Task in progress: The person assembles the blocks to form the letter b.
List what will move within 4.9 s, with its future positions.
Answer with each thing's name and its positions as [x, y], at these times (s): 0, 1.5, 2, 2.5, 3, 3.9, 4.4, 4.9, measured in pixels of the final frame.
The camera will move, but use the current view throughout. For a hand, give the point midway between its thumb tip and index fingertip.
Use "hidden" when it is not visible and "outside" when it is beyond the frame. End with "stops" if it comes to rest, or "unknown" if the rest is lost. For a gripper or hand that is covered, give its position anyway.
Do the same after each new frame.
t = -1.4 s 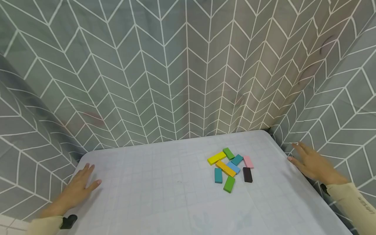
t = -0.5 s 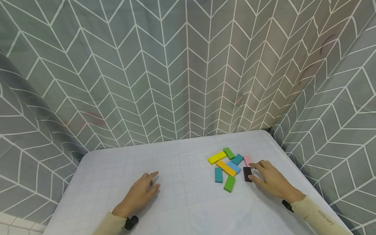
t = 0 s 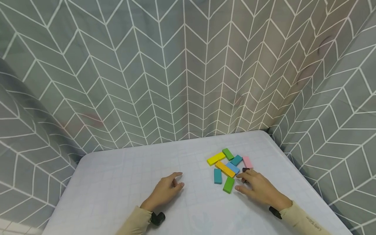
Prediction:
teal block: [218, 176] [218, 176] [216, 176] [211, 176] [199, 179] [191, 182] stops
green block: [229, 185] [227, 188] [225, 189] [221, 193] [211, 197] [194, 201] stops
left hand: [182, 181] [218, 178] [216, 177] [211, 178] [197, 180] [189, 184] stops
right hand: [236, 185] [228, 191] [227, 192] [221, 196] [211, 199] [194, 204] [195, 205] [194, 201]

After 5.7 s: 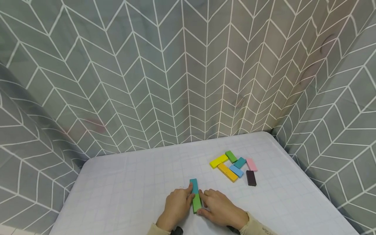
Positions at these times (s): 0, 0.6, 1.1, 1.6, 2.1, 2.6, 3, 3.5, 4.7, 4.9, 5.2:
long yellow block: [219, 161] [219, 161] [219, 161] [216, 160] [208, 158] [200, 160] [192, 165] [191, 168] stops
left hand: [193, 192] [196, 193] [200, 201] stops
right hand: [197, 205] [212, 182] [225, 169] [218, 163] [209, 160] [199, 162] [191, 167] [191, 170] stops

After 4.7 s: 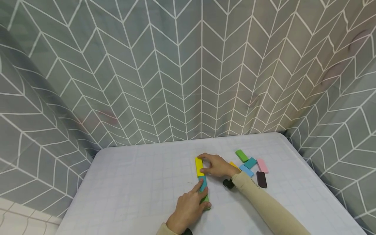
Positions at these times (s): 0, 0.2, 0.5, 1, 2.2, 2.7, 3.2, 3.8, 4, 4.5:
long orange block: [234, 166] [234, 166] [234, 166] [234, 166] [227, 162] [221, 156] [214, 150] [203, 148] [199, 149] [198, 149]
right hand: [197, 166] [198, 166] [198, 166] [211, 158] [225, 160] [218, 154] [211, 148] [201, 147] [198, 148] [196, 149]

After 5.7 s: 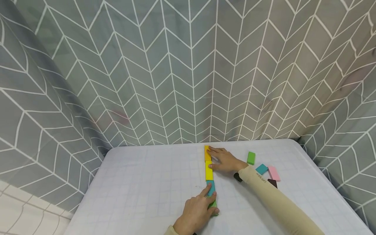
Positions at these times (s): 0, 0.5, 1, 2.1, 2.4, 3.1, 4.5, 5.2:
green block: [251, 158] [251, 158] [251, 158] [251, 158] [251, 158] [251, 158] [248, 158] [242, 161]

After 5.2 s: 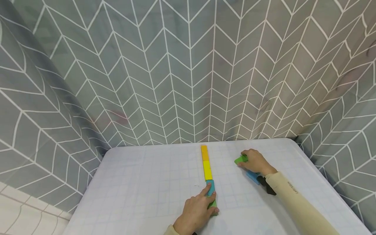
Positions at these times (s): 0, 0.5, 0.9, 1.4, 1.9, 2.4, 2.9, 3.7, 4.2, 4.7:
green block: [241, 160] [227, 161] [220, 164] [218, 165] stops
light blue block: [253, 178] [253, 178] [253, 178] [253, 178] [253, 178] [253, 178] [253, 178] [251, 175] [242, 171] [234, 166]
right hand: [240, 161] [226, 162] [218, 165] [215, 167] [215, 169] [221, 166] [245, 172] [249, 177] [241, 173] [234, 169]

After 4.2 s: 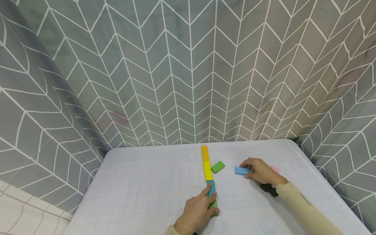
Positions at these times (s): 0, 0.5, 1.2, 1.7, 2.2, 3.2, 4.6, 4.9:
light blue block: [242, 171] [234, 167] stops
teal block: [261, 168] [261, 168] [261, 168] [261, 168] [263, 170] [250, 176] [242, 179] [242, 179]
dark brown block: [269, 184] [269, 184] [269, 184] [269, 184] [269, 184] [258, 190] stops
right hand: [241, 174] [234, 170] [232, 169] [246, 168] [259, 173] [247, 177] [241, 180] [240, 181]

